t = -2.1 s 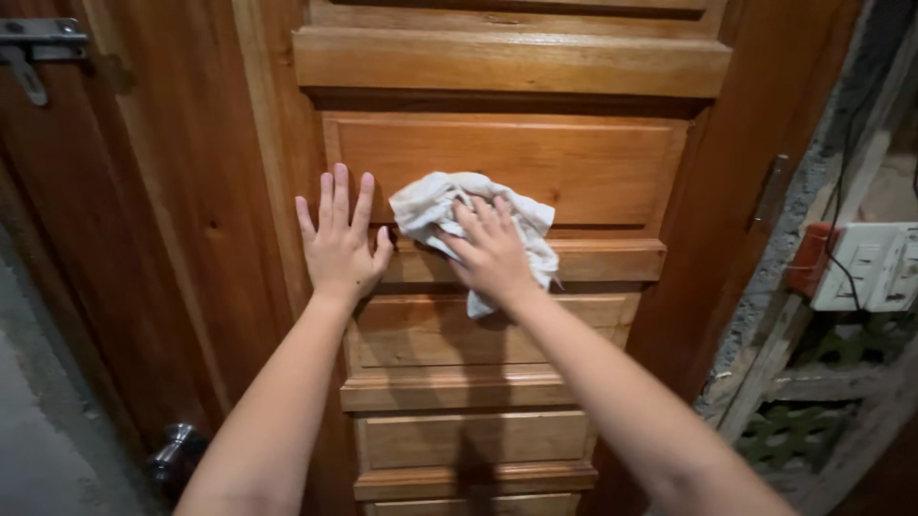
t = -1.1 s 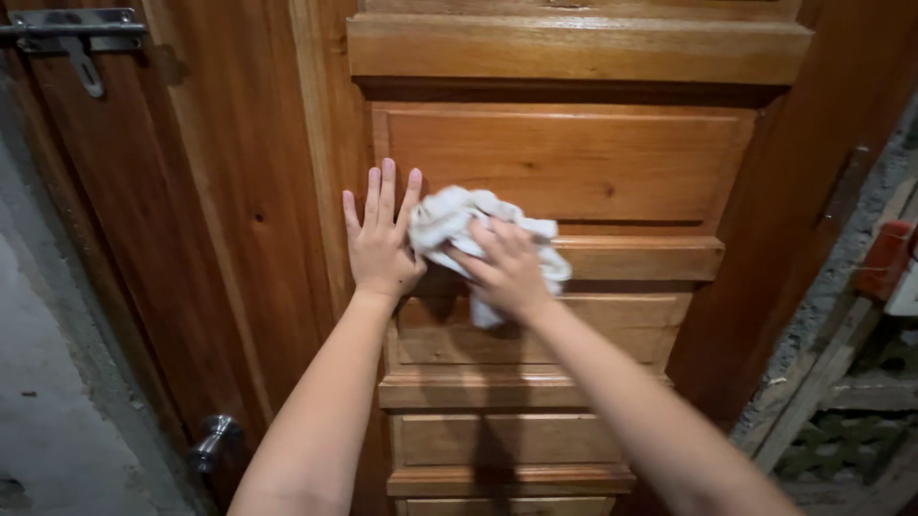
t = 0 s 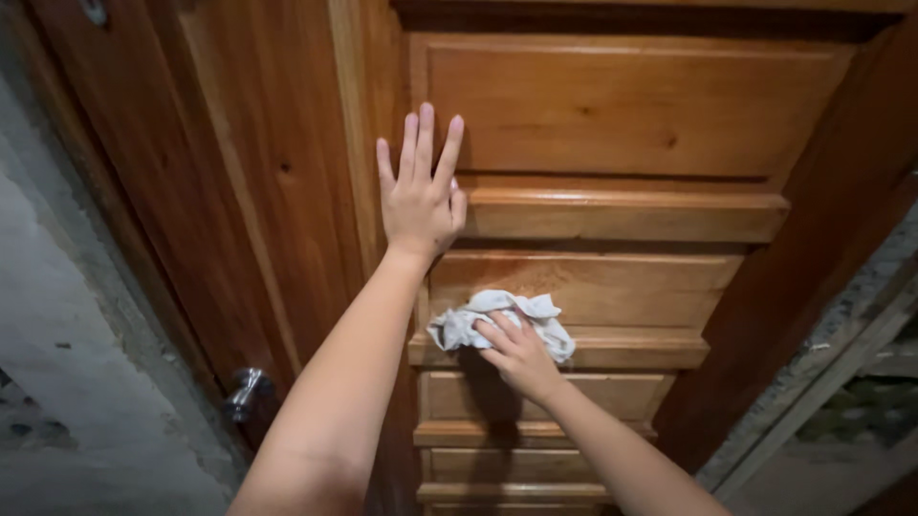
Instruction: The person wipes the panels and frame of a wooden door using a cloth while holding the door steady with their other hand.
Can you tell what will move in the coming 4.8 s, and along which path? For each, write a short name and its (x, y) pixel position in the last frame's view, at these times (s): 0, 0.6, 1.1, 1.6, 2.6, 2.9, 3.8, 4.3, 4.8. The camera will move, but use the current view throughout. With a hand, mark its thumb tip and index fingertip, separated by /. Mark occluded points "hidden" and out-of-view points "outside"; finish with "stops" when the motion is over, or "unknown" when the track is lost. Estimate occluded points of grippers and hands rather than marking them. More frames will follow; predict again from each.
white cloth: (502, 324) (637, 358) (476, 345) (676, 359) (662, 370) (627, 411) (570, 419) (504, 423) (659, 428)
left hand: (453, 185)/(455, 120) (456, 189)/(460, 125) (463, 195)/(457, 136) (485, 360)/(485, 316) (473, 403)/(464, 377) (478, 403)/(475, 379) (466, 433)/(441, 425) (468, 429)/(431, 434) (472, 428)/(425, 422)
right hand: (493, 352)/(482, 342) (602, 366)/(589, 349) (466, 377)/(448, 364) (658, 387)/(640, 363) (631, 393)/(634, 379) (586, 428)/(591, 416) (515, 424)/(522, 414) (472, 436)/(461, 429) (619, 427)/(625, 418)

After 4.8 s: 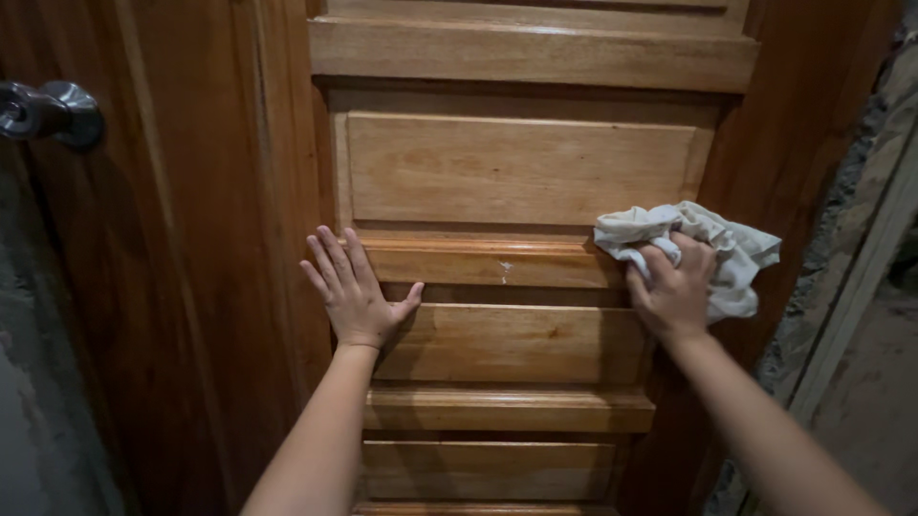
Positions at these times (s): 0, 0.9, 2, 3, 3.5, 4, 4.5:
white cloth: (688, 252) (427, 242) (536, 328) (682, 421) (537, 435) (408, 418) (521, 401)
left hand: (421, 282)/(344, 233) (398, 274)/(323, 249) (412, 280)/(365, 237) (378, 291)/(363, 241) (384, 295)/(366, 242) (376, 293)/(362, 243) (376, 291)/(363, 243)
right hand: (631, 271)/(639, 253) (373, 265)/(363, 247) (468, 338)/(471, 327) (627, 413)/(640, 388) (494, 440)/(500, 401) (359, 433)/(360, 422) (506, 444)/(500, 431)

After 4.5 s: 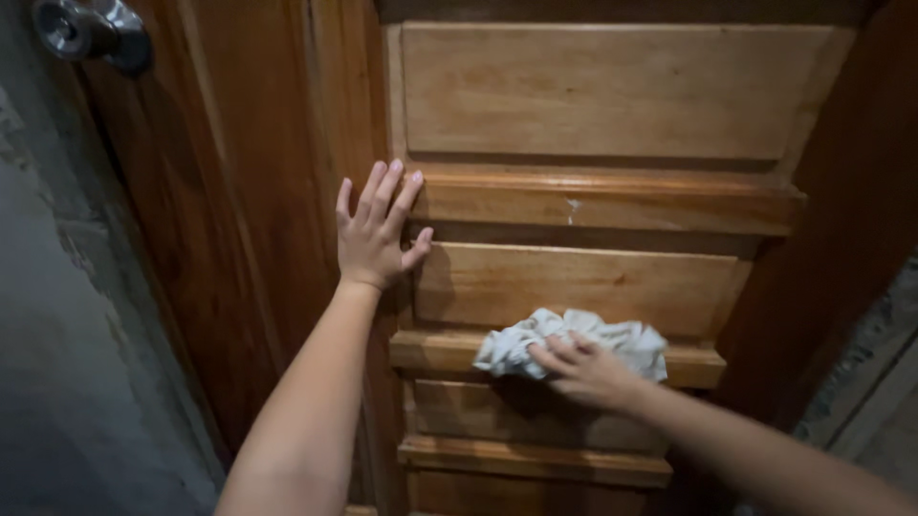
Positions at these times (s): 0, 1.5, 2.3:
white cloth: (574, 347) (465, 342) (742, 287)
right hand: (556, 388)/(550, 375) (427, 369)/(428, 358) (719, 303)/(718, 291)

